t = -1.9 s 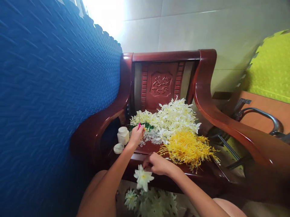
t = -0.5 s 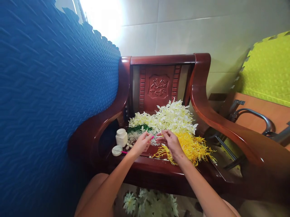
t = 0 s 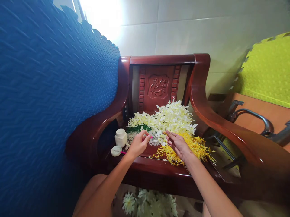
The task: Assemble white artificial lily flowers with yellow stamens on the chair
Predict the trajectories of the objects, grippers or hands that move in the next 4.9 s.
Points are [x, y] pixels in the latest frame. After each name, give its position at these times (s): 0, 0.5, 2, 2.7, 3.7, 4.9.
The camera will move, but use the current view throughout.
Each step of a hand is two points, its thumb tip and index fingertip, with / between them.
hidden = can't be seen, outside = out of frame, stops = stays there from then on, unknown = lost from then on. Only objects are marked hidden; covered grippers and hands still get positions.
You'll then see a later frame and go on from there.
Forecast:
pink-handled needle tool: [150, 138] [153, 139] [157, 141] [156, 138] [149, 134] [154, 138]
yellow stamen: [165, 134] [164, 133] [165, 133] [158, 137] [150, 132] [157, 134]
left hand: [152, 135]/[149, 139] [154, 138]/[151, 141] [157, 140]/[158, 145] [158, 140]/[153, 136] [151, 135]/[153, 141] [154, 140]/[155, 145]
right hand: [166, 131]/[166, 134] [164, 132]/[164, 133] [166, 130]/[164, 133] [158, 132]/[156, 135] [149, 130]/[150, 131] [158, 131]/[158, 136]

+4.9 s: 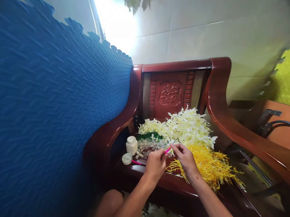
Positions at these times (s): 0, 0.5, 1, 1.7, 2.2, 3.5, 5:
pink-handled needle tool: [167, 151] [158, 148] [168, 146] [170, 148] [164, 155] [141, 136] [154, 147]
yellow stamen: [170, 148] [160, 145] [170, 140] [172, 142] [165, 149] [141, 131] [158, 143]
left hand: [167, 154]/[168, 159] [159, 150]/[160, 156] [161, 156]/[165, 161] [167, 156]/[169, 162] [168, 164]/[168, 160] [144, 139]/[146, 143] [154, 151]/[155, 157]
right hand: [171, 145]/[171, 150] [160, 141]/[160, 147] [170, 138]/[170, 142] [173, 140]/[172, 143] [164, 145]/[165, 149] [151, 148]/[150, 148] [168, 138]/[170, 143]

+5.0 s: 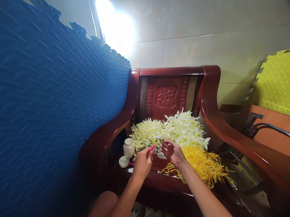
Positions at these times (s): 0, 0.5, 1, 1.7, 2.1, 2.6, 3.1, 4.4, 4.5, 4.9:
pink-handled needle tool: [152, 148] [152, 148] [155, 149] [154, 148] [144, 141] [138, 138] [147, 148] [152, 149] [152, 149] [150, 148]
small white petal piece: [162, 143] [160, 145] [159, 147] [158, 148] [146, 137] [140, 134] [149, 144] [154, 146] [154, 146] hidden
pale white petal layer: hidden hidden hidden hidden hidden hidden [158, 136] hidden hidden [154, 144]
left hand: [152, 152]/[153, 158] [152, 151]/[154, 157] [155, 151]/[157, 155] [153, 151]/[157, 155] [146, 140]/[148, 144] [140, 137]/[143, 140] [147, 148]/[149, 154] [153, 150]/[152, 158] [154, 149]/[153, 158] [153, 149]/[154, 155]
right hand: [165, 139]/[168, 144] [159, 144]/[163, 148] [160, 142]/[159, 145] [157, 142]/[159, 151] [158, 142]/[156, 143] [155, 138]/[153, 138] [157, 131]/[158, 136] unknown

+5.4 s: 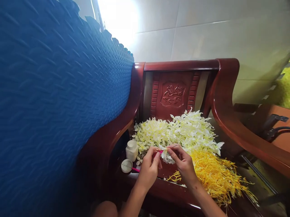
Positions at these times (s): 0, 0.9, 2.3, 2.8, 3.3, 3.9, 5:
pink-handled needle tool: [160, 151] hidden hidden hidden hidden [171, 147] [172, 147]
pale white petal layer: [165, 151] [176, 152] [170, 147] [173, 154] [173, 150] [177, 148] [177, 148]
left hand: [160, 152]/[163, 155] [170, 142]/[174, 148] [169, 141]/[168, 143] [174, 146]/[172, 150] unknown
right hand: [168, 150]/[167, 150] [178, 155]/[180, 147] [174, 152]/[174, 153] [179, 150]/[176, 150] [182, 148]/[180, 144] [181, 149]/[181, 149] [182, 148]/[181, 147]

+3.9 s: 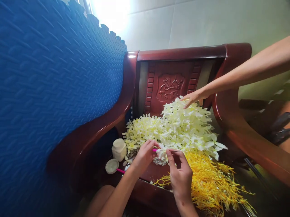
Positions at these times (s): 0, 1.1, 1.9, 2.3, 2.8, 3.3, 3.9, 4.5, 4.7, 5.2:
pink-handled needle tool: [155, 150] [156, 151] [160, 151] [160, 147] [149, 138] [152, 142] [166, 154] stops
pale white petal layer: [162, 152] [163, 152] [164, 153] [164, 143] [150, 133] [153, 137] [169, 151] stops
large white petal layer: hidden hidden hidden hidden hidden [190, 121] [188, 145] [180, 142] [176, 142] [177, 143]
left hand: [156, 143]/[158, 147] [157, 145]/[160, 146] [160, 150]/[157, 160] [160, 145]/[162, 152] [150, 138]/[153, 143] [154, 143]/[155, 148] [165, 156]/[165, 164] stops
right hand: [168, 153]/[168, 152] [169, 153]/[168, 151] [168, 152]/[166, 151] [169, 137]/[166, 136] [179, 120]/[179, 121] [192, 121]/[190, 119] [192, 142]/[191, 140] [183, 144]/[180, 139] [178, 144]/[175, 139] [180, 143]/[178, 138]

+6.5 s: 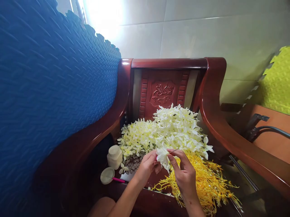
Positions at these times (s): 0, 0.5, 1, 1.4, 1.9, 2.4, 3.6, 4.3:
large white petal layer: [163, 156] [159, 166] [158, 165] [160, 166] [162, 159] [164, 156] [155, 164] [158, 159]
left hand: [157, 151]/[161, 159] [157, 156]/[157, 167] [157, 157]/[157, 166] [154, 152]/[159, 164] [159, 156]/[159, 164] [158, 156]/[158, 163] [163, 158]/[164, 159] [159, 160]/[159, 162]
right hand: [169, 158]/[168, 153] [166, 166]/[163, 161] [166, 167]/[165, 163] [167, 167]/[165, 164] [167, 162]/[166, 159] [171, 156]/[170, 153] [166, 161]/[162, 155] [163, 164]/[162, 165]

